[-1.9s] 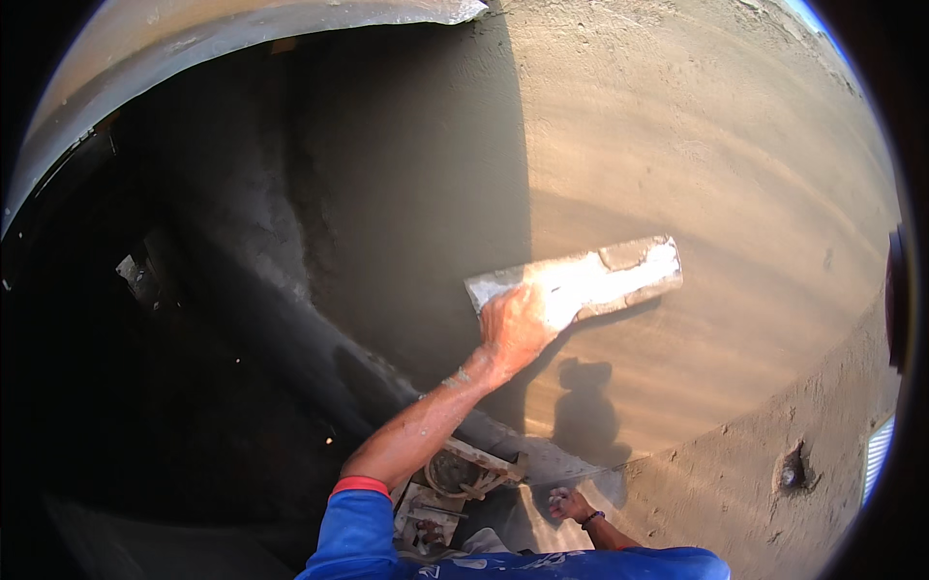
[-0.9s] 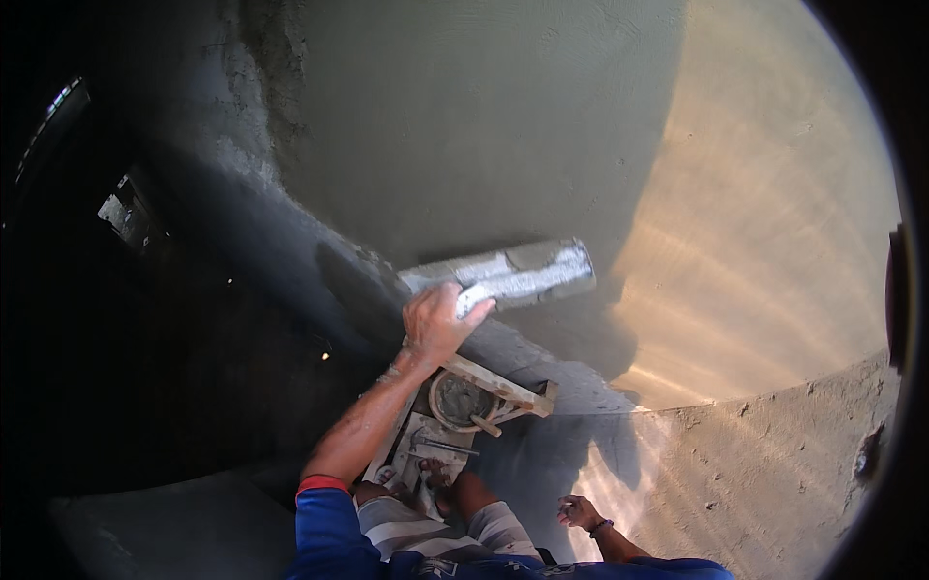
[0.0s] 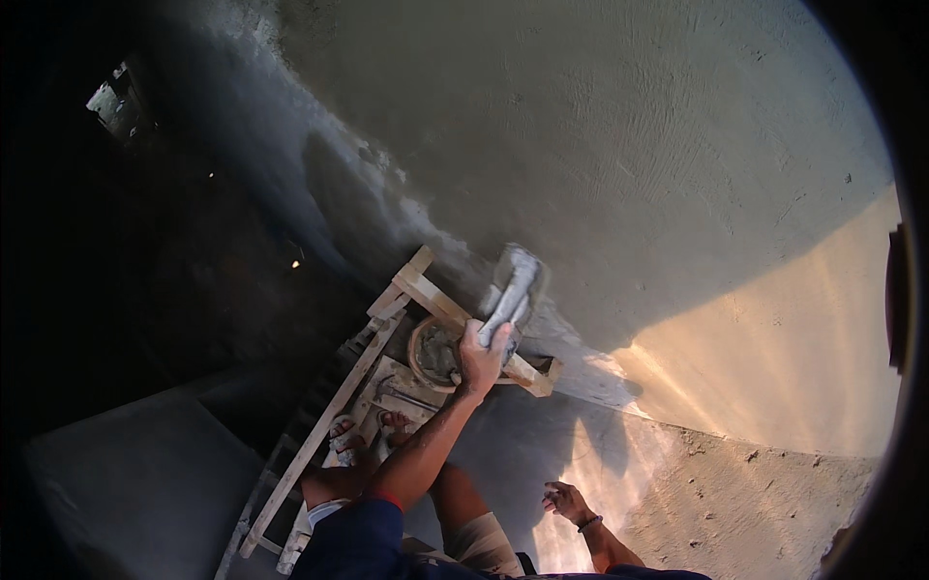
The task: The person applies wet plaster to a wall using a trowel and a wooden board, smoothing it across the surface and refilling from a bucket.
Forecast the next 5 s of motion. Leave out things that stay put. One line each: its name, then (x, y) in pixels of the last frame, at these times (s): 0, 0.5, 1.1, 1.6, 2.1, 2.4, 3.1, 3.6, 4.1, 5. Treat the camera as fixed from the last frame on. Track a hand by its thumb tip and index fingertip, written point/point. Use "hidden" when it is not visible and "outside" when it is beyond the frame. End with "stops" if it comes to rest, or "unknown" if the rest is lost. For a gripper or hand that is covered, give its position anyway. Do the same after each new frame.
large rectangular plastering trowel: (508, 302) (626, 229) (451, 380) (385, 416) (388, 418) (397, 416) (389, 386) (415, 382) (431, 380) (389, 381)
small wooden-handled trowel: (458, 382) (458, 382) (458, 382) (458, 382) (463, 383) (467, 379) (444, 371) (455, 392) (449, 402) (459, 399)
left hand: (506, 322)/(490, 331) (639, 260)/(616, 281) (461, 404)/(440, 393) (385, 430)/(370, 431) (389, 428)/(375, 432) (393, 420)/(386, 427) (372, 381)/(383, 386) (403, 377)/(415, 379) (421, 382)/(428, 386) (381, 388)/(394, 387)
right hand: (559, 485)/(544, 486) (576, 503)/(565, 502) (509, 482)/(500, 481) (461, 397)/(470, 381) (460, 398)/(465, 389) (463, 382)/(468, 387) (443, 375)/(440, 376) (459, 416)/(456, 409) (447, 433)/(454, 414) (462, 414)/(460, 411)

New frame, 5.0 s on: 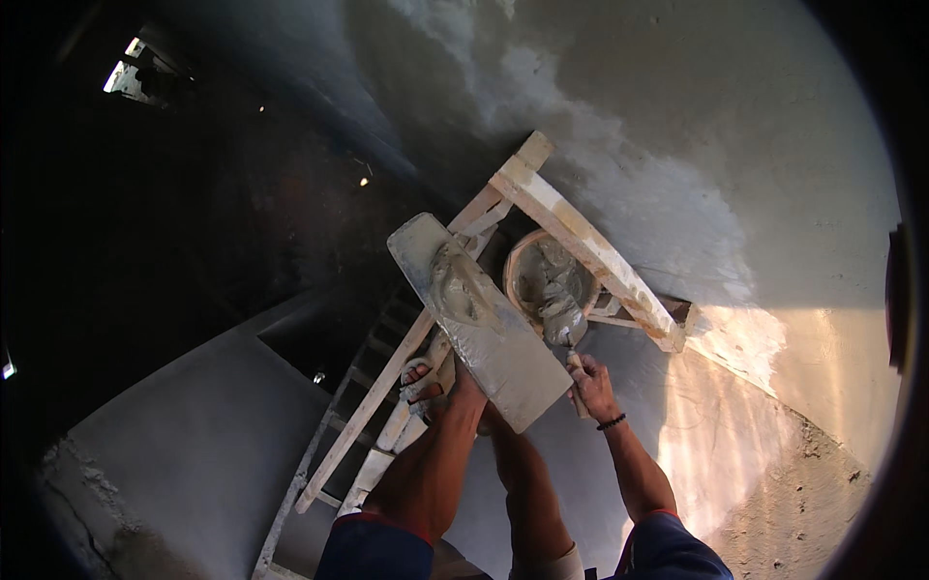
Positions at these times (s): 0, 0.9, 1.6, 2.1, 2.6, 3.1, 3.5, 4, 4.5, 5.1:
large rectangular plastering trowel: (479, 322) (639, 206) hidden hidden (607, 162) hidden hidden (554, 140) (700, 22) (520, 101)
small wooden-handled trowel: (569, 348) (551, 315) stops
left hand: (468, 332)/(485, 329) (618, 200)/(641, 195) unknown
right hand: (571, 368)/(567, 362) (622, 491)/(612, 481) (666, 507)/(663, 492) (688, 527)/(686, 509) (668, 533)/(667, 519) (685, 521)/(682, 504) (723, 505)/(715, 495) (691, 512)/(686, 498) (693, 521)/(692, 505) (681, 514)/(678, 501)

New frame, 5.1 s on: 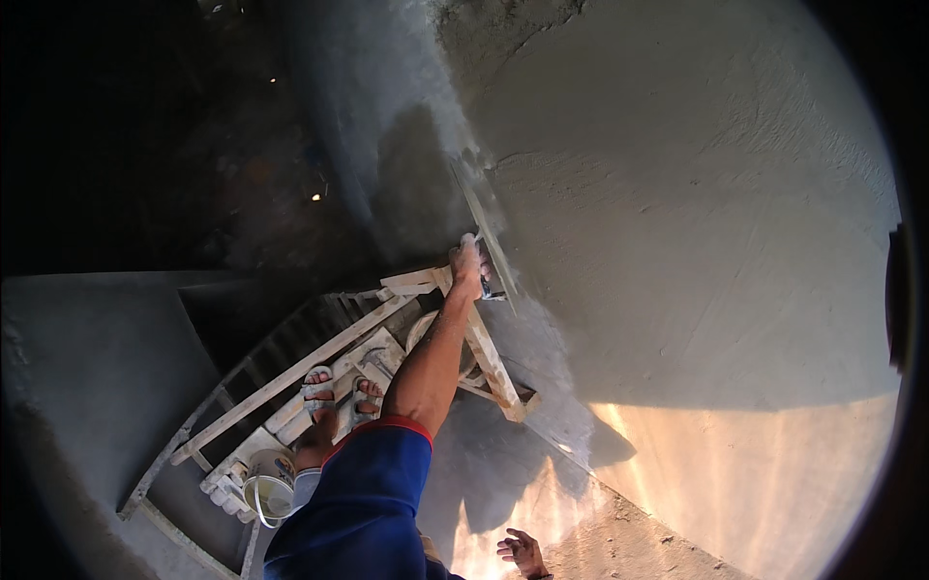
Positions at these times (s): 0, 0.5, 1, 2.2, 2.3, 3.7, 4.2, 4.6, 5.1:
large rectangular plastering trowel: (486, 236) (667, 240) (541, 246) (502, 248) (501, 244) (685, 76) (809, 388) (502, 230) (791, 418)
left hand: (470, 234)/(478, 249) (637, 254)/(636, 268) (524, 243)/(531, 266) (486, 244)/(493, 262) (489, 241)/(496, 260) (654, 62)/(650, 88) (771, 372)/(752, 379) (491, 237)/(497, 253) (758, 426)/(744, 427)
right hand: (507, 540)/(506, 532) (517, 537)/(516, 528) (518, 526)/(517, 516) (525, 515)/(523, 503) (524, 517)/(522, 506) (518, 522)/(521, 505) (535, 519)/(531, 507) (522, 539)/(518, 529) (521, 541)/(517, 532)

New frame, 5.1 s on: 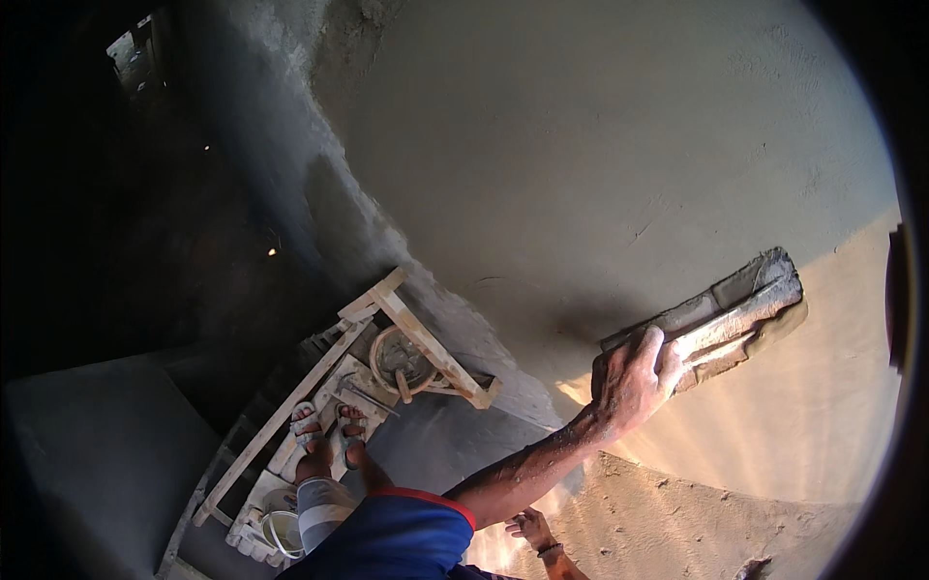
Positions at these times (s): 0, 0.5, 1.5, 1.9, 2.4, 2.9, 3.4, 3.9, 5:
large rectangular plastering trowel: (704, 326) (466, 323) (461, 368) (464, 354) (509, 313) (760, 403) (528, 366) (521, 400) (531, 382)
left hand: (666, 344)/(650, 349) (460, 328)/(468, 338) (470, 381)/(462, 376) (454, 372)/(438, 349) (374, 378)/(356, 365) (371, 374)/(363, 362) (350, 395)/(344, 387) (372, 389)/(367, 381) (364, 401)/(362, 396)
right hand: (516, 516)/(511, 509) (508, 532)/(500, 528) (473, 438)/(486, 414) (453, 372)/(465, 360) (491, 340)/(507, 343) (690, 428)/(689, 426) (520, 391)/(532, 386) (515, 419)/(525, 405) (519, 406)/(531, 390)

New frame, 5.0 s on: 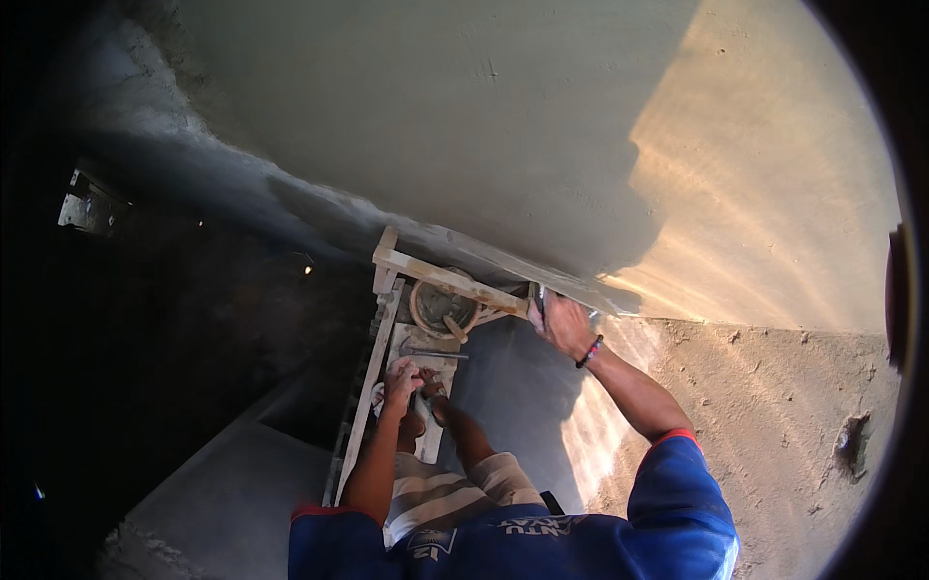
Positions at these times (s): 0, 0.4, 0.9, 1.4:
large rectangular plastering trowel: (540, 275) (515, 248) (840, 180) (561, 288)
left hand: (409, 362)/(409, 359) (379, 380)/(379, 378) (400, 342)/(400, 339) (392, 371)/(389, 369)
right hand: (538, 306)/(544, 284) (511, 276)/(523, 266) (768, 254)/(768, 269) (560, 312)/(566, 300)

